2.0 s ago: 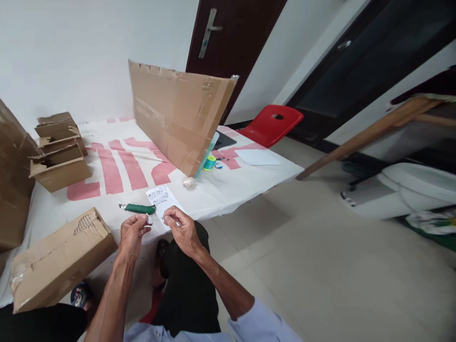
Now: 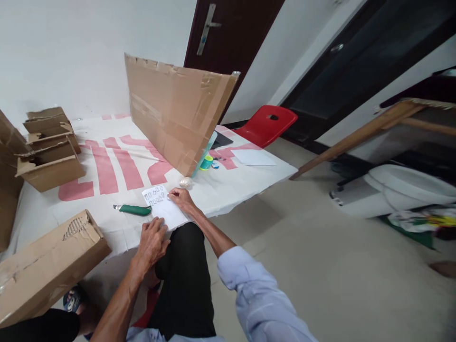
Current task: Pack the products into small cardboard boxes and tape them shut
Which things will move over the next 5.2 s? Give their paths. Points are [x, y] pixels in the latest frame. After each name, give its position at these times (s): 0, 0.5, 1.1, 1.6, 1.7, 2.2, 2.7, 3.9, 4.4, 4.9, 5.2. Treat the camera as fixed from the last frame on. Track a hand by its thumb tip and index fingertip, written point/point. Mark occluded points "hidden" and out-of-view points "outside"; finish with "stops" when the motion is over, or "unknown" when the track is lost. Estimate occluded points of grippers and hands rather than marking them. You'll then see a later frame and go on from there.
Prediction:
small cardboard box: [51, 269] [51, 269] [51, 269] [51, 269] [51, 269] [51, 269] [61, 276] [75, 268] [75, 275] stops
left hand: [166, 241]/[170, 230] [164, 243]/[171, 229] [163, 243]/[168, 231] [166, 242]/[170, 228] [166, 245]/[170, 230] [30, 317]/[23, 311] [34, 320]/[11, 285] [39, 333]/[21, 290] [35, 322]/[30, 305] [41, 320]/[37, 294] [41, 320]/[41, 287]
right hand: [168, 195]/[169, 197] [167, 194]/[166, 195] [174, 193]/[168, 194] [177, 212]/[174, 215] [177, 212]/[173, 215] [137, 228]/[137, 227] [96, 251]/[94, 235] [113, 246]/[117, 240] [111, 253]/[111, 246] [133, 223]/[132, 221] [131, 208]/[129, 205]

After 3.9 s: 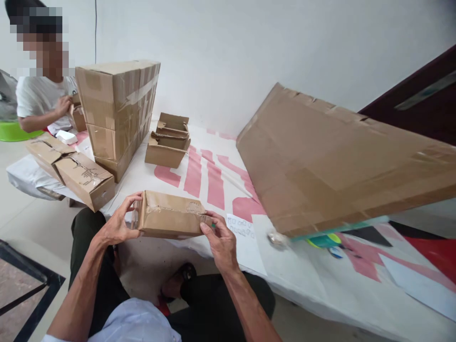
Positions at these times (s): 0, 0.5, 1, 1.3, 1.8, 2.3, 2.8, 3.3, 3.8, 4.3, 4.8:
small cardboard box: [172, 215] [170, 219] [172, 219] [170, 219] [164, 221] [165, 222] [173, 217] [175, 215] [172, 214] [170, 224] [171, 227]
green utility knife: [213, 225] [210, 222] [207, 220] [216, 204] [165, 210] [164, 210] [228, 212] [215, 205] [221, 219] [230, 241] [230, 241]
left hand: [142, 232]/[144, 202] [144, 225]/[139, 213] [146, 226]/[143, 211] [146, 227]/[146, 209] [147, 229]/[148, 209] [147, 230]/[149, 210] [149, 229]/[150, 199] [150, 223]/[150, 197] [148, 204]/[149, 196] [155, 233]/[151, 194] [155, 242]/[151, 196]
right hand: [201, 223]/[200, 221] [198, 226]/[196, 222] [204, 220]/[203, 218] [217, 207]/[213, 204] [167, 210]/[158, 210] [165, 211]/[164, 210] [227, 214]/[220, 216] [213, 205]/[212, 206] [193, 220]/[191, 215] [186, 230]/[178, 232] [178, 227]/[177, 223]

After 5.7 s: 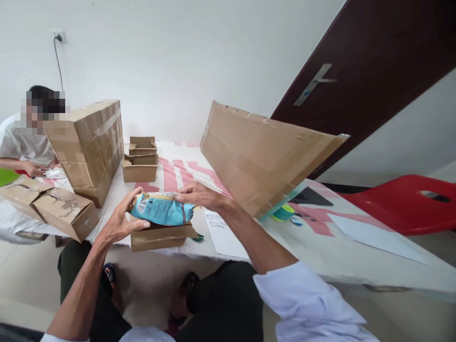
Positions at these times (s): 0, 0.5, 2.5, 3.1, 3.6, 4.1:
small cardboard box: [161, 235] [161, 235] [161, 235] [173, 238] [187, 264] [150, 200]
blue snack packet: [162, 210] [151, 178] [159, 184] [147, 178] stops
left hand: [149, 223]/[143, 193] [135, 178]/[130, 175] [140, 253]/[126, 207] [150, 244]/[142, 215] unknown
right hand: [173, 200]/[183, 207] [169, 175]/[164, 175] [164, 185]/[166, 187] [190, 201]/[183, 205] [218, 219]/[205, 227] [175, 174]/[166, 184]

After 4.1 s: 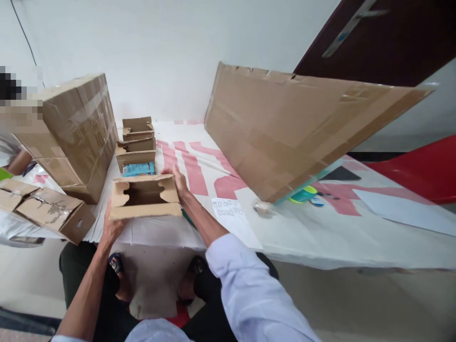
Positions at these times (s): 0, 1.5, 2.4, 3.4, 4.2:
small cardboard box: [145, 198] [137, 163] [142, 147] [134, 159] [134, 159]
left hand: [131, 204]/[121, 191] [142, 177]/[138, 185] [150, 166]/[146, 166] [81, 248]/[79, 250] [47, 225]/[38, 221]
right hand: [174, 162]/[164, 174] [185, 214]/[181, 208] [185, 214]/[183, 206] [192, 218]/[192, 212] [193, 219]/[193, 212]

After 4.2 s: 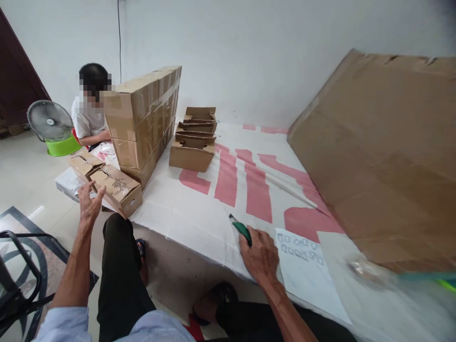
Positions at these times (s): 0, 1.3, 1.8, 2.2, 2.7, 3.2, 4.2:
small cardboard box: [116, 189] [190, 213] [217, 219] [215, 217] [172, 207] [170, 206] [169, 206]
left hand: [106, 188]/[99, 183] [166, 223]/[161, 199] [194, 237]/[186, 199] [191, 236]/[187, 197] [149, 210]/[151, 185] [141, 211]/[147, 186] [144, 209]/[150, 186]
right hand: [243, 234]/[244, 227] [222, 221]/[223, 200] [260, 223]/[251, 207] [258, 222]/[248, 207] [238, 219]/[230, 208] [207, 219]/[205, 208] [215, 215]/[208, 219]

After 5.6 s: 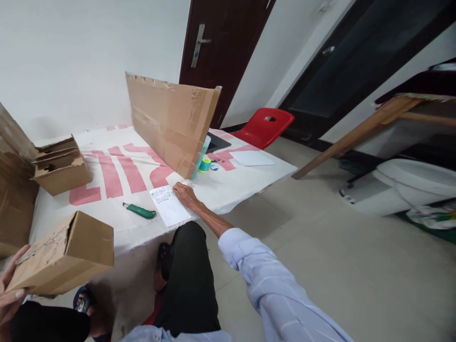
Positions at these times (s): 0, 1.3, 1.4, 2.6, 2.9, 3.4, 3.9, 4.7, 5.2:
small cardboard box: hidden [79, 256] [81, 258] [94, 249] [95, 252] [94, 252] [91, 243] [89, 240] [84, 242]
green utility knife: [140, 211] [140, 211] [140, 211] [103, 217] [73, 241] [62, 239] hidden hidden hidden

